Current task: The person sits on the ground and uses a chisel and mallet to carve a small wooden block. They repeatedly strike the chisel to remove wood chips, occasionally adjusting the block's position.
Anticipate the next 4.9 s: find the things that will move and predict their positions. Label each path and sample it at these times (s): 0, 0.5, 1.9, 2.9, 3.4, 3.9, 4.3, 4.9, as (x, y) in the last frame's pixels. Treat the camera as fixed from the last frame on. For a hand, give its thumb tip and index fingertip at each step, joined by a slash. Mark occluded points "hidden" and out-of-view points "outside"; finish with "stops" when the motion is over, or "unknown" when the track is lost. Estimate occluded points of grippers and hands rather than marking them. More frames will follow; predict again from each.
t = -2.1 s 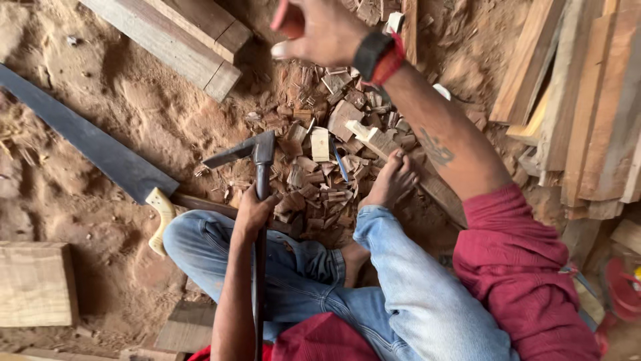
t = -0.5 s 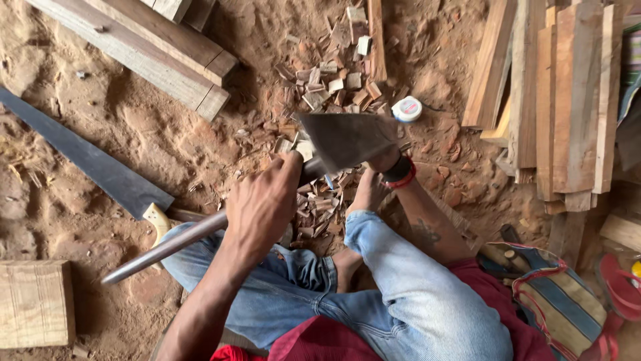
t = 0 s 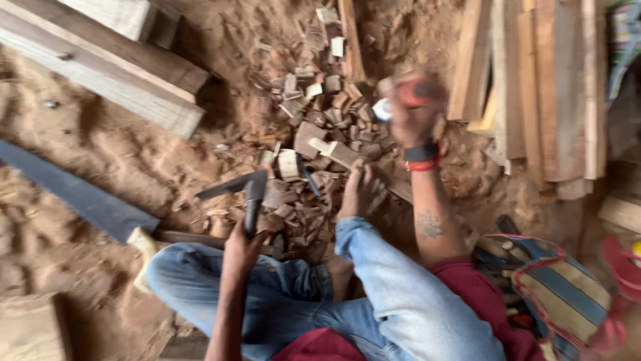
steel adze hammer with long dark handle: (251, 214) (253, 220) (246, 212) (240, 227) (240, 227) (240, 227) (240, 227) (247, 215)
chisel with orange-red handle: (413, 98) (405, 162) stops
wooden plank with cut tenon: (391, 183) (391, 183) (588, 89) (598, 77) (604, 70) stops
pale wooden plank with scored ends: (100, 85) (100, 85) (100, 85) (64, 58) (253, 157) (317, 126) (370, 142) (387, 177)
left hand: (265, 232)/(250, 227) (256, 238)/(246, 241) (259, 224)/(250, 222) (183, 101)/(156, 114) (344, 183)/(341, 173) (410, 197)/(399, 181) (318, 190)/(313, 186) (260, 212)/(243, 204)
right hand: (388, 86)/(397, 88) (377, 147)/(378, 134) (528, 138)/(555, 118) (374, 177)/(382, 155) (301, 123)/(291, 113) (333, 146)/(329, 110) (408, 165)/(412, 150) (402, 190)/(402, 171)

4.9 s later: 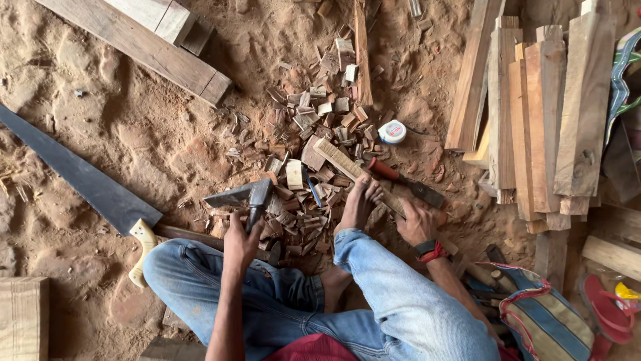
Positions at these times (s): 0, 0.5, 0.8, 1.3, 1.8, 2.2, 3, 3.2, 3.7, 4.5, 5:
steel adze hammer with long dark handle: (252, 219) (253, 220) (253, 218) (252, 218) (251, 220) (266, 224) (276, 152) (259, 171) (298, 156) (258, 138) (319, 153)
chisel with orange-red handle: (406, 183) (397, 179) (395, 162) (371, 118) (353, 120) (341, 121) (321, 132) (320, 136) (318, 135) (317, 136) (319, 140)
left hand: (261, 221)/(245, 212) (261, 219)/(257, 215) (259, 219)/(258, 215) (258, 218)/(256, 217) (259, 232)/(260, 227) (269, 233)/(258, 227) (259, 197)/(227, 170) (209, 200)/(160, 138) (272, 196)/(243, 174) (274, 162)/(255, 148) (292, 176)/(280, 164)
right hand: (398, 214)/(399, 196) (383, 175)/(387, 157) (392, 160)/(392, 152) (360, 111)/(363, 112) (330, 118)/(336, 124) (314, 121)/(324, 125) (295, 138)/(309, 140) (297, 141)/(308, 143) (293, 140)/(303, 140) (294, 143)/(304, 141) (298, 146)/(307, 141)

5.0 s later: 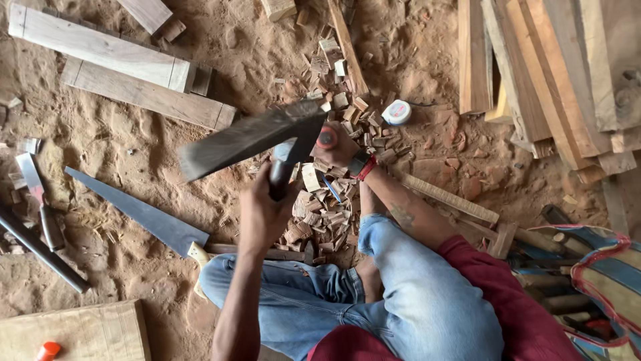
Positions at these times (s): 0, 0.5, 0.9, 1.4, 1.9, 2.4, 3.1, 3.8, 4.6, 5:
steel adze hammer with long dark handle: (278, 155) (285, 169) (216, 176) (250, 166) (288, 167) (211, 200) (196, 263) (195, 269) (190, 266) (189, 268)
chisel with orange-red handle: (327, 139) (325, 142) (324, 144) (329, 145) (334, 157) (339, 168) (395, 145) (396, 146) (349, 114) (356, 115)
left hand: (295, 180)/(283, 171) (284, 179)/(276, 176) (282, 177)/(275, 171) (292, 182)/(278, 172) (299, 181)/(286, 175) (264, 178)/(262, 182) (229, 223)/(218, 231) (230, 227)/(220, 239) (220, 230)/(207, 238) (221, 230)/(207, 238)
right hand: (309, 150)/(317, 143) (313, 157)/(314, 141) (314, 159)/(309, 147) (311, 158)/(314, 149) (314, 151)/(308, 133) (316, 161)/(327, 159) (352, 156)/(364, 154) (352, 163)/(365, 157) (334, 108)/(343, 104) (341, 104)/(351, 107)

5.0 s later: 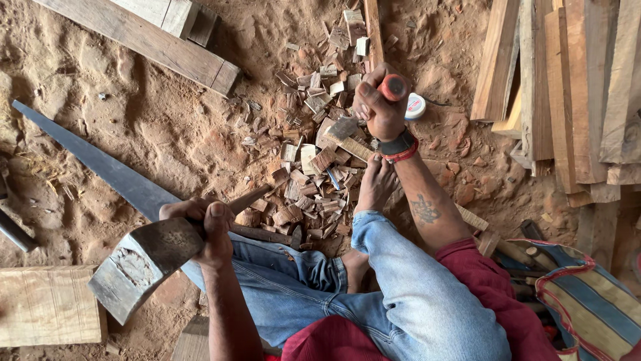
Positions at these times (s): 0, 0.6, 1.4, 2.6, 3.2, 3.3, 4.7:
steel adze hammer with long dark handle: (172, 244) (172, 244) (169, 236) (67, 163) (102, 221) (65, 159) (103, 98)
chisel with orange-red handle: (377, 102) (368, 94) (366, 108) (333, 110) (331, 110) (329, 112) (325, 119)
left hand: (214, 206)/(196, 212) (213, 206)/(197, 216) (227, 205)/(214, 201) (207, 131)/(183, 115) (154, 206)/(86, 160) (183, 145)/(120, 113) (93, 180)/(12, 167)
right hand: (364, 87)/(372, 92) (350, 79)/(357, 87) (343, 108)/(352, 111) (310, 119)/(318, 117) (307, 123)/(315, 119) (306, 122)/(315, 119) (302, 127)/(312, 123)

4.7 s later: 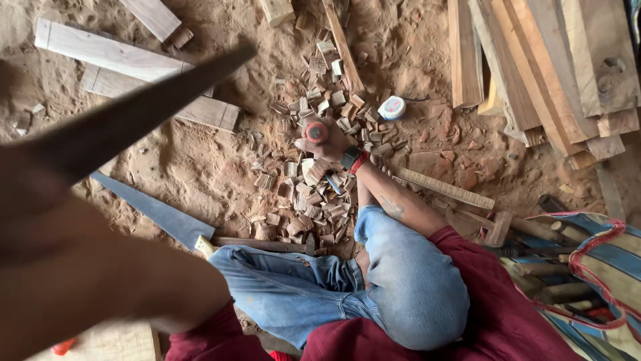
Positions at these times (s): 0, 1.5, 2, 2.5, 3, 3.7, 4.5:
steel adze hammer with long dark handle: (115, 125) (281, 235) (287, 236) (288, 237) (286, 239) stops
chisel with orange-red handle: (317, 134) (312, 186) (393, 138) (381, 133) (395, 139) (382, 98) (359, 106)
pale wooden plank with scored ends: (404, 174) (404, 174) (407, 169) (409, 153) (412, 173) (406, 173) (406, 173)
left hand: (114, 178)/(67, 171) (291, 252)/(284, 250) (300, 249)/(296, 248) (302, 249)/(297, 249) (300, 250)/(294, 251) stops
right hand: (297, 145)/(306, 140) (293, 206)/(300, 197) (358, 152)/(363, 139) (360, 152)/(365, 122) (358, 158)/(369, 152) (363, 105)/(371, 100) (342, 100)/(351, 107)

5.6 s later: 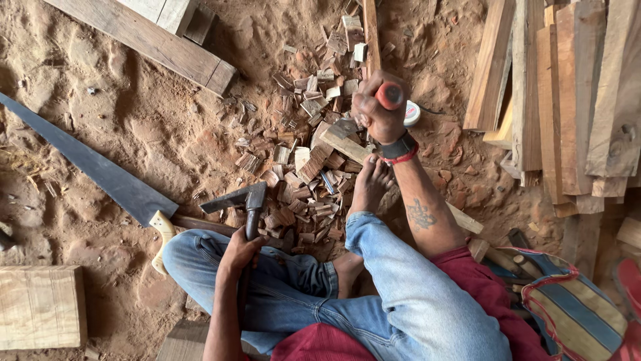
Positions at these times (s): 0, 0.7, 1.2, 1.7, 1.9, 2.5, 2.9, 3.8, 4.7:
steel adze hammer with long dark handle: (251, 223) (258, 210) (197, 112) (201, 173) (258, 117) (222, 149) (198, 112) (179, 221) (162, 222)
chisel with orange-red handle: (376, 105) (360, 109) (344, 111) (328, 116) (322, 112) (320, 120) (345, 95) (373, 82) (373, 90)
left hand: (267, 237)/(259, 236) (272, 220)/(261, 227) (279, 136)/(273, 122) (194, 199)/(166, 163) (263, 155)/(249, 132) (272, 149)/(267, 128) (254, 164)/(241, 158) (244, 179)/(236, 181) (224, 184)/(213, 184)
right hand: (360, 96)/(368, 104) (341, 107)/(348, 110) (319, 119)/(328, 115) (312, 124)/(321, 123) (308, 123)/(320, 107) (306, 131)/(317, 127) (334, 82)/(340, 88) (402, 75)/(397, 81) (379, 156)/(392, 134)

